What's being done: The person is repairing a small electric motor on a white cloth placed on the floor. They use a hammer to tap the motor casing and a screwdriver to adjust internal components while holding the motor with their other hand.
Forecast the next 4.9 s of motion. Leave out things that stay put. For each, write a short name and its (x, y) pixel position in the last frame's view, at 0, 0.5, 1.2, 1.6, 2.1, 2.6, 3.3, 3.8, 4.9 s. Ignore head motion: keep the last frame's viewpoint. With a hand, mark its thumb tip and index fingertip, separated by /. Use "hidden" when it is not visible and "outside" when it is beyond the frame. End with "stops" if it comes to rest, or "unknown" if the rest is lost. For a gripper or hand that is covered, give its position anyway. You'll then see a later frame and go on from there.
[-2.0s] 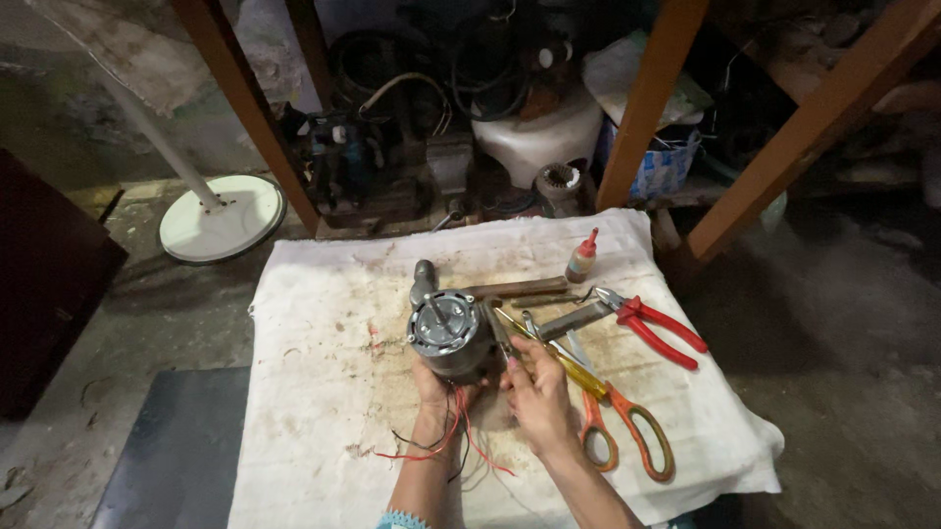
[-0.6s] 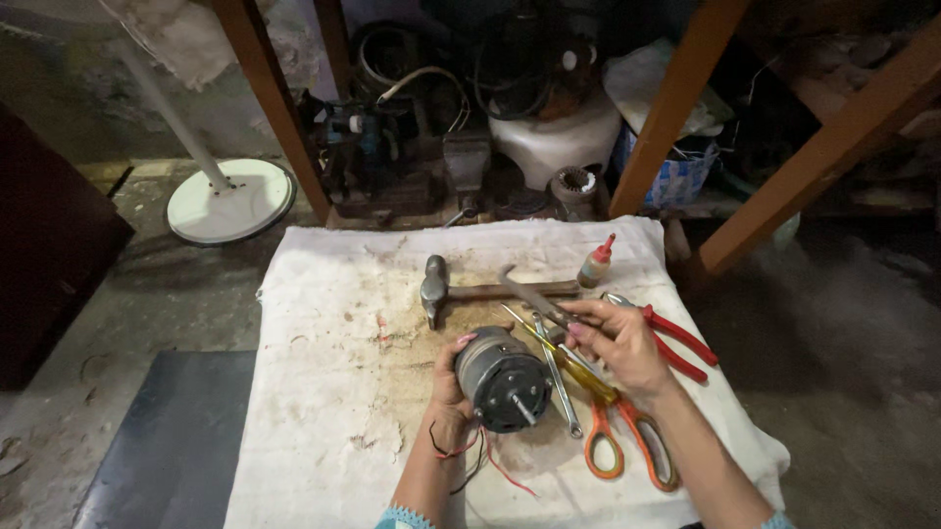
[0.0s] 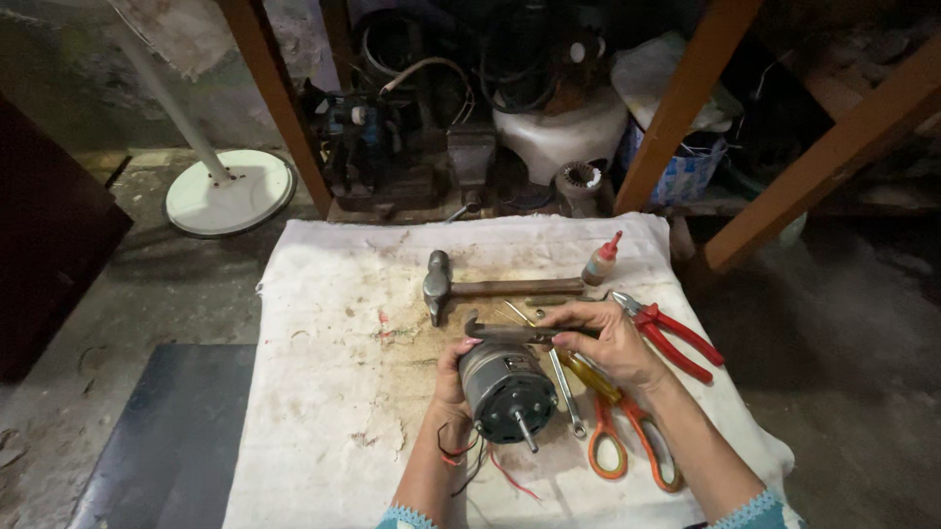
small gray electric motor with wires: (507, 389) (506, 385) (507, 361) (499, 337) stops
hooked flat metal bar: (516, 334) (548, 279) (573, 309) hidden hidden hidden hidden hidden hidden
left hand: (469, 339)/(497, 333) (470, 342)/(514, 332) (467, 329)/(503, 314) (457, 321)/(490, 316) (458, 318)/(493, 317) (455, 321)/(489, 319) (461, 322)/(491, 319) (459, 325)/(486, 320) (457, 320)/(484, 315)
right hand: (552, 344)/(541, 329) (577, 310)/(571, 292) (600, 330)/(600, 318) (561, 320)/(561, 289) (530, 331)/(529, 319) (516, 327)/(522, 319) (540, 338)/(533, 327) (532, 335)/(531, 328) (504, 314)/(537, 324)

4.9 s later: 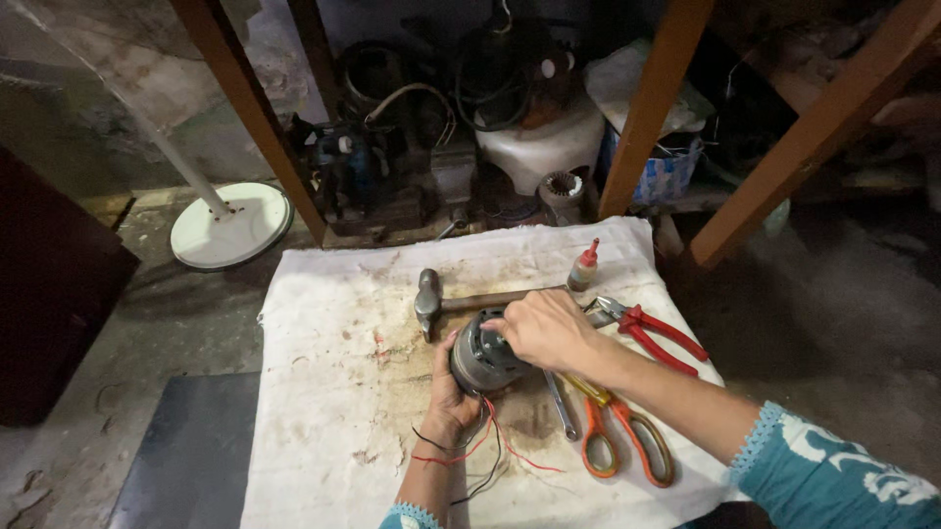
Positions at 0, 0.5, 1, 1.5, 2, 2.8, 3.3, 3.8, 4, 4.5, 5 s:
right hand: (491, 325)/(524, 333) (523, 346)/(519, 332) (503, 336)/(520, 322) (521, 345)/(523, 332) (488, 321)/(533, 328) (504, 329)/(527, 333) (546, 305)/(559, 348) (677, 385)/(664, 369) (660, 414)/(652, 374) (654, 420)/(645, 397) (509, 386)/(550, 295)

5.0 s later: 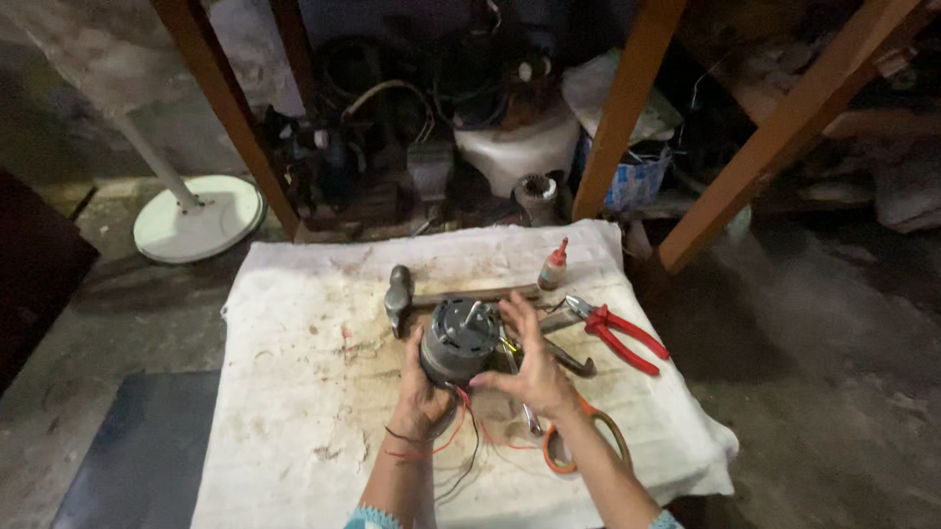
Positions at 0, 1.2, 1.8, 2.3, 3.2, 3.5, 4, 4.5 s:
small gray electric motor with wires: (460, 341) (487, 346) (482, 347) stops
yellow-handled screwdriver: (509, 350) (509, 350) (509, 350) (509, 350) (509, 350) (509, 350) (509, 350) (569, 383)
silver wrench: (531, 417) hidden hidden hidden (525, 370) (548, 374) (530, 361) (530, 361)
left hand: (418, 327)/(452, 318) (445, 321)/(476, 320) (443, 322)/(442, 342) (435, 321)/(437, 328) stops
right hand: (474, 382)/(516, 293) (471, 386)/(511, 313) (471, 388)/(505, 311) (466, 389)/(504, 309) (521, 392)/(536, 364) (544, 385)/(565, 364) (545, 383)/(568, 359) (548, 385)/(579, 379)

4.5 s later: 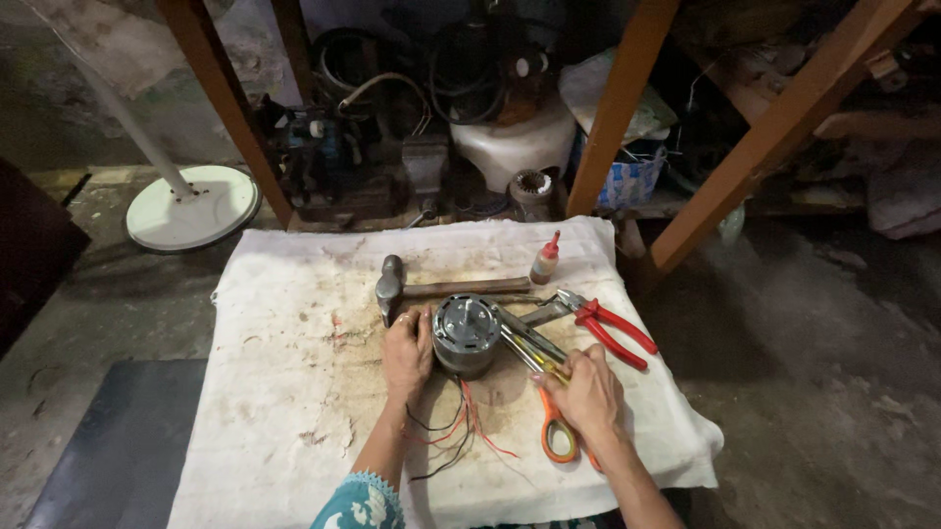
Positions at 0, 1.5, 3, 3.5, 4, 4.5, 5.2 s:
yellow-handled screwdriver: (551, 369) (535, 322) (528, 289) (533, 298) (530, 320) (513, 340) (494, 397)
right hand: (536, 375)/(567, 370) (516, 344)/(524, 338) (504, 291)/(499, 298) (503, 301)/(498, 303) (501, 316)/(499, 317) (477, 330)/(487, 322) (473, 364)/(485, 362)

